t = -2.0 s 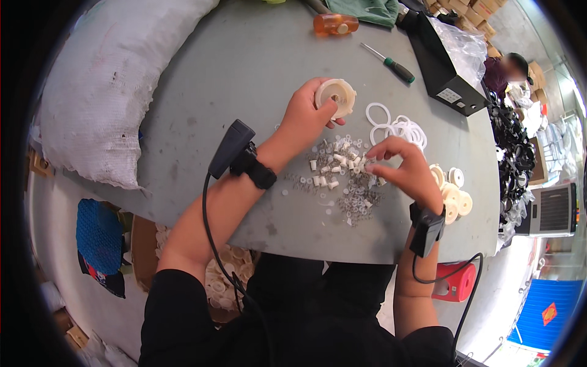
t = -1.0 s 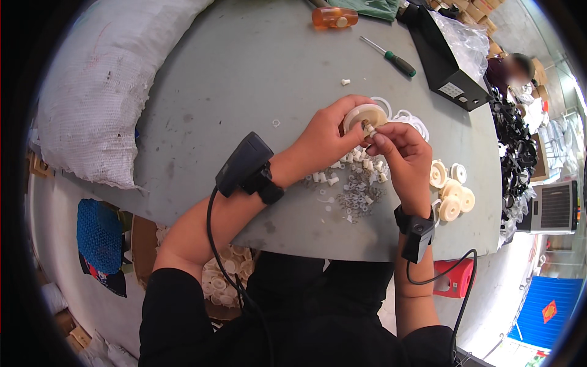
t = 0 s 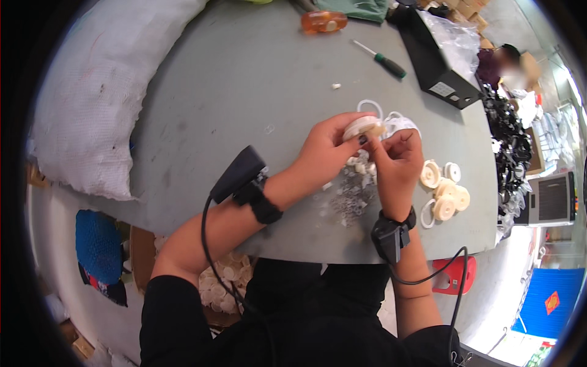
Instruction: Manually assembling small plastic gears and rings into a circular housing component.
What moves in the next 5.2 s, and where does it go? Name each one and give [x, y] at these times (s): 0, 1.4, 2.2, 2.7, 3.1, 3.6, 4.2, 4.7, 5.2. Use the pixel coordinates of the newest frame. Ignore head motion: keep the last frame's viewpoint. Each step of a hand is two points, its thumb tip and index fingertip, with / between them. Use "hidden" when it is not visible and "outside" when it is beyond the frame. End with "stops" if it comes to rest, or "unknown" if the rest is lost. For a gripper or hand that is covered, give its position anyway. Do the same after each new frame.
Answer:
cream circular plastic housing: [363, 128] [352, 134] [331, 103] [316, 98] [329, 109] [334, 137] [330, 139] [331, 140] [307, 114]
left hand: [364, 140]/[373, 119] [347, 135]/[357, 125] [334, 105]/[340, 98] [316, 96]/[320, 93] [326, 111]/[342, 92] [327, 135]/[349, 108] [319, 138]/[339, 111] [325, 134]/[337, 107] [309, 106]/[321, 96]
right hand: [367, 142]/[378, 130] [358, 141]/[362, 133] [408, 129]/[410, 117] [363, 141]/[362, 135] [357, 134]/[359, 129] [350, 144]/[353, 134] [345, 150]/[348, 140] [346, 153]/[350, 142] [415, 144]/[409, 132]

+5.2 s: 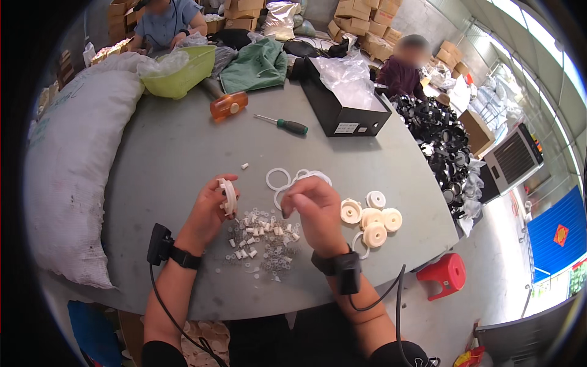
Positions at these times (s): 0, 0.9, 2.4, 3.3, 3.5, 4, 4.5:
left hand: [226, 190]/[236, 178] [219, 184]/[228, 175] [226, 185]/[232, 176] [234, 187]/[238, 178] [229, 187]/[233, 179] [221, 182]/[219, 174] [225, 184]/[226, 179]
right hand: [299, 201]/[295, 192] outside outside [501, 352]/outside [505, 322]/[491, 338] [378, 161]/[362, 167] [295, 186]/[295, 181]

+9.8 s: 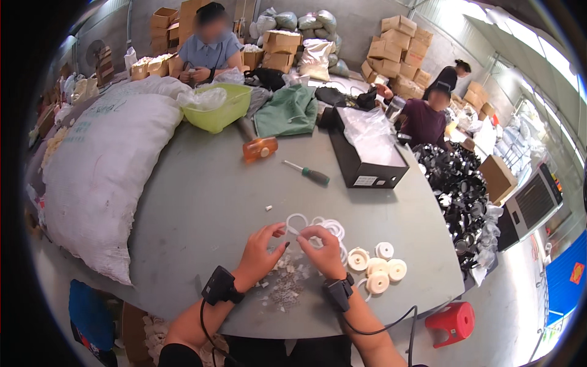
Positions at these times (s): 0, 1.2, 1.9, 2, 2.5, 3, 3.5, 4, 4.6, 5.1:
left hand: [285, 245]/[283, 227] [239, 226]/[234, 228] [249, 230]/[253, 226] [263, 240]/[273, 236] [262, 248]/[261, 252] [262, 251]/[262, 253] [277, 255]/[275, 260] [272, 252]/[272, 257] [256, 240]/[258, 245] [257, 243]/[260, 248]
right hand: [300, 239]/[304, 234] [307, 234]/[309, 229] [304, 235]/[310, 221] [299, 241]/[305, 224] [283, 259]/[286, 237] [278, 264]/[279, 237] [281, 270]/[284, 242] [276, 263]/[280, 241] stops

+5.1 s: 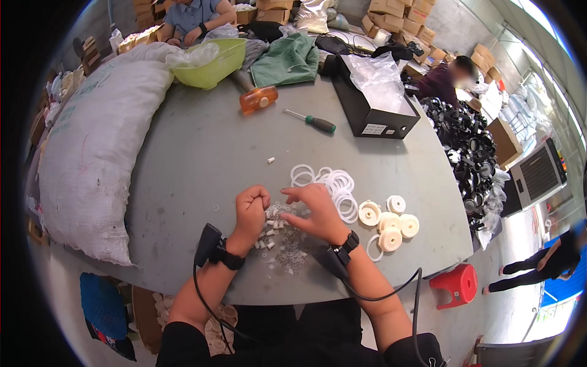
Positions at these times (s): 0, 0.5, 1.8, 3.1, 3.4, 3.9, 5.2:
left hand: [260, 201]/[264, 206] [256, 200]/[258, 204] [235, 184]/[239, 187] [276, 189]/[271, 187] [262, 181]/[264, 178] [231, 177]/[239, 176] [265, 197]/[268, 193]
right hand: [287, 218]/[285, 193] [286, 216]/[286, 193] [312, 199]/[313, 189] [316, 196]/[316, 187] [312, 199]/[312, 191] [296, 206]/[298, 195] [293, 203]/[290, 196]

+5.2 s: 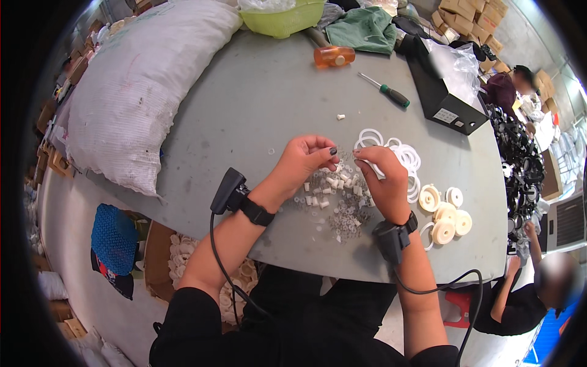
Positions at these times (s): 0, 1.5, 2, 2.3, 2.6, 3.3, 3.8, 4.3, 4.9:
tiny translucent washer: hidden hidden [325, 146] [329, 155] [333, 166] [335, 164] [345, 164] [342, 164] [337, 164]
left hand: [332, 150]/[334, 148] [338, 155]/[344, 156] [329, 151]/[330, 148] [312, 160]/[312, 153] [329, 163]/[329, 156] [329, 160]/[327, 154] [335, 151]/[330, 171] [335, 150]/[320, 175] [331, 157]/[336, 152]
right hand: [362, 164]/[362, 154] [354, 171]/[357, 160] [363, 164]/[366, 152] [357, 164]/[362, 163] [344, 173]/[346, 158] [341, 173]/[344, 163] [350, 176]/[351, 163] [344, 180]/[344, 164] [350, 174]/[351, 164]

